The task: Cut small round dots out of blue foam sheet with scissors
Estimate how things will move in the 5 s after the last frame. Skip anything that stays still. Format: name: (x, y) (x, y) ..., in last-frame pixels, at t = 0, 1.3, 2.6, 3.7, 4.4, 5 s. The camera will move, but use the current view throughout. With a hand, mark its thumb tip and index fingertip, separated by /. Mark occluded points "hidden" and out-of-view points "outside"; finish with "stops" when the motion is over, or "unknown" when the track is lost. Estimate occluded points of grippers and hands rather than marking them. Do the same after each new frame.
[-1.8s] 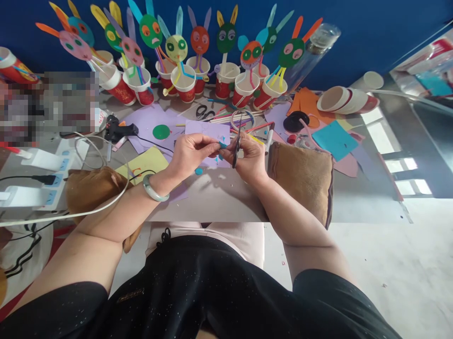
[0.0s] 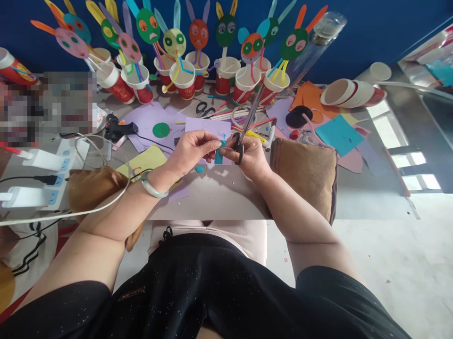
black-handled scissors: (245, 131) (247, 127) (267, 123) (260, 129) (262, 125) (259, 128)
small blue foam strip: (219, 153) (225, 146) (233, 146) (223, 154) (220, 148) (223, 144)
left hand: (232, 142)/(218, 145) (222, 152)/(221, 161) (230, 150)/(225, 155) (223, 153)/(221, 158) (231, 140)/(218, 146) (228, 137)/(219, 146)
right hand: (215, 150)/(227, 154) (219, 143)/(232, 150) (239, 126)/(245, 140) (225, 137)/(235, 148) (229, 133)/(232, 147) (220, 145)/(232, 155)

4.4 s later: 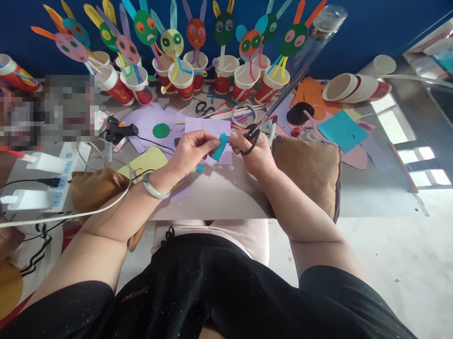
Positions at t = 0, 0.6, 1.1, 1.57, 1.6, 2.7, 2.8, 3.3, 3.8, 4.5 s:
black-handled scissors: (261, 123) (258, 126) (259, 125) (259, 125) (259, 125) (254, 129) (253, 130) (248, 133) (243, 133) (248, 132)
left hand: (230, 139)/(218, 146) (227, 136)/(218, 145) (228, 139)/(219, 146) (231, 137)/(219, 147) (231, 138)/(219, 147) (227, 136)/(217, 145) (230, 141)/(217, 147) (232, 144)/(216, 148) (225, 134)/(209, 139) (230, 142)/(212, 150)
right hand: (228, 132)/(232, 146) (220, 144)/(232, 154) (221, 143)/(233, 152) (222, 144)/(234, 151) (222, 144)/(235, 151) (216, 147)/(227, 152) (216, 148)/(227, 153) (213, 154)/(228, 155) (211, 156)/(226, 157) (212, 150)/(225, 156)

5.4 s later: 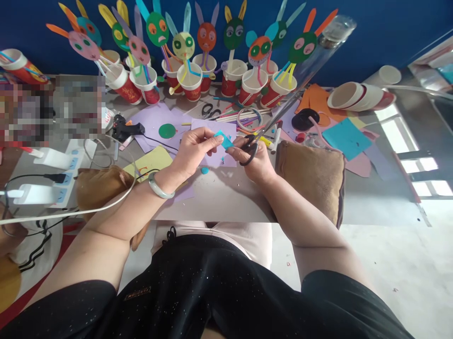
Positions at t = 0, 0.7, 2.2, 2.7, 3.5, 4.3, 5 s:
black-handled scissors: (260, 135) (265, 133) (272, 142) (274, 140) (231, 147) (238, 141) (267, 142)
small blue foam strip: (224, 140) (221, 138) (224, 141) (224, 140) (209, 124) (215, 131) (222, 142)
left hand: (231, 134)/(216, 144) (225, 135)/(214, 138) (237, 143)/(218, 141) (232, 145)/(218, 140) (214, 123)/(199, 122) (215, 133)/(203, 123) (225, 143)/(214, 130)
right hand: (222, 147)/(235, 156) (230, 140)/(236, 154) (226, 148)/(228, 151) (226, 148)/(232, 151) (212, 169)/(224, 169) (221, 154)/(225, 169) (221, 151)/(230, 157)

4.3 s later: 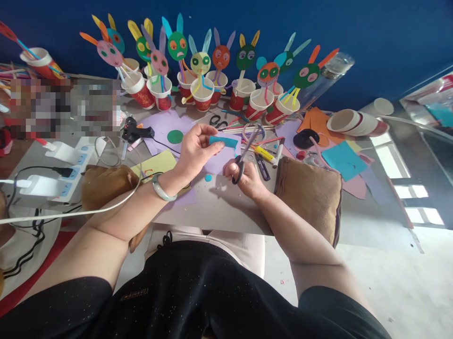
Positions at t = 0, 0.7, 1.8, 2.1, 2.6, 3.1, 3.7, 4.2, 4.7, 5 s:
black-handled scissors: (244, 153) (271, 157) (275, 153) (277, 152) (232, 164) (231, 163) (232, 162) (231, 162) (232, 162) (234, 159)
small blue foam strip: (223, 141) (228, 152) (230, 159) (234, 152) (223, 137) (228, 144) (227, 144) stops
left hand: (223, 144)/(213, 133) (232, 154)/(222, 140) (230, 157)/(226, 159) (232, 155)/(226, 158) (223, 141)/(217, 142) (223, 148)/(221, 149) stops
right hand: (228, 164)/(228, 178) (227, 161)/(235, 167) (234, 153)/(238, 163) (237, 151)/(239, 162) (213, 183)/(232, 182) (220, 182)/(234, 183) (222, 179)/(234, 182) (220, 179)/(234, 183) (220, 174)/(236, 182) (220, 171)/(236, 180)

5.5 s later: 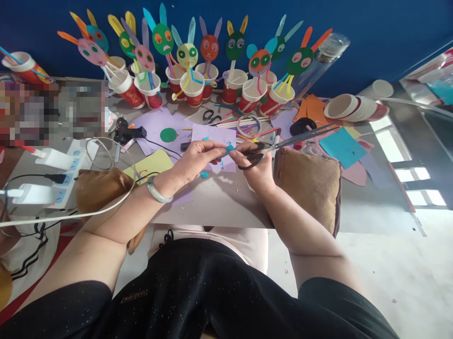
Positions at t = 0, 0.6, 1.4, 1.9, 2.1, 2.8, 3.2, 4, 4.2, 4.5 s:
black-handled scissors: (270, 149) (267, 140) (222, 161) (223, 160) (223, 160) (222, 159) (222, 158) (261, 148) (264, 151) (271, 149)
small blue foam strip: (229, 149) (222, 145) (216, 136) (218, 137) (217, 137) (215, 136) (215, 135) (223, 145) (225, 146) (224, 154)
left hand: (231, 150)/(228, 154) (231, 146)/(219, 148) (222, 133)/(212, 141) (220, 136)/(212, 142) (219, 137)/(212, 142) (216, 136)/(211, 142) (216, 134)/(211, 141) (227, 144)/(217, 150) (231, 148)/(219, 153) (235, 158)/(223, 161)
right hand: (226, 149)/(235, 157) (230, 146)/(235, 158) (213, 183)/(221, 185) (216, 179)/(223, 184) (217, 177)/(222, 186) (216, 172)/(224, 189) (216, 170)/(225, 187) (220, 154)/(224, 164) (222, 151)/(228, 162) (231, 146)/(234, 159)

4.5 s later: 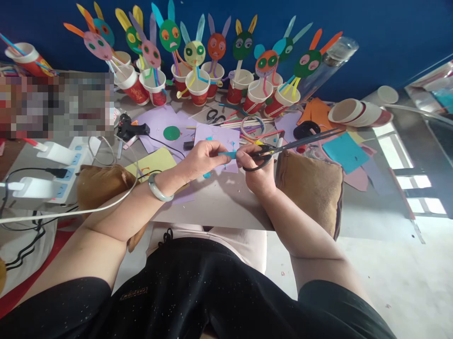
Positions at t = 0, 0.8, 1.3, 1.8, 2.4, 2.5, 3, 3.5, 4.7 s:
black-handled scissors: (276, 151) (228, 159) (226, 161) (226, 161) (245, 148) (260, 149) (273, 149) (230, 158) (226, 160)
small blue foam strip: (228, 154) (221, 142) (220, 144) (220, 144) (223, 144) (230, 150) (227, 155) (219, 147) (217, 148)
left hand: (239, 159)/(226, 161) (221, 144)/(215, 147) (217, 147)/(213, 149) (217, 147)/(214, 149) (223, 148)/(218, 151) (232, 153)/(223, 155) (231, 153)/(225, 160) (220, 144)/(218, 147) (218, 145)/(216, 150)
right hand: (235, 147)/(238, 159) (218, 181)/(229, 184) (221, 185)/(231, 186) (222, 179)/(231, 189) (224, 162)/(231, 180) (225, 155)/(231, 171) (230, 150)/(235, 159) (222, 171)/(233, 180) (217, 178)/(234, 185)

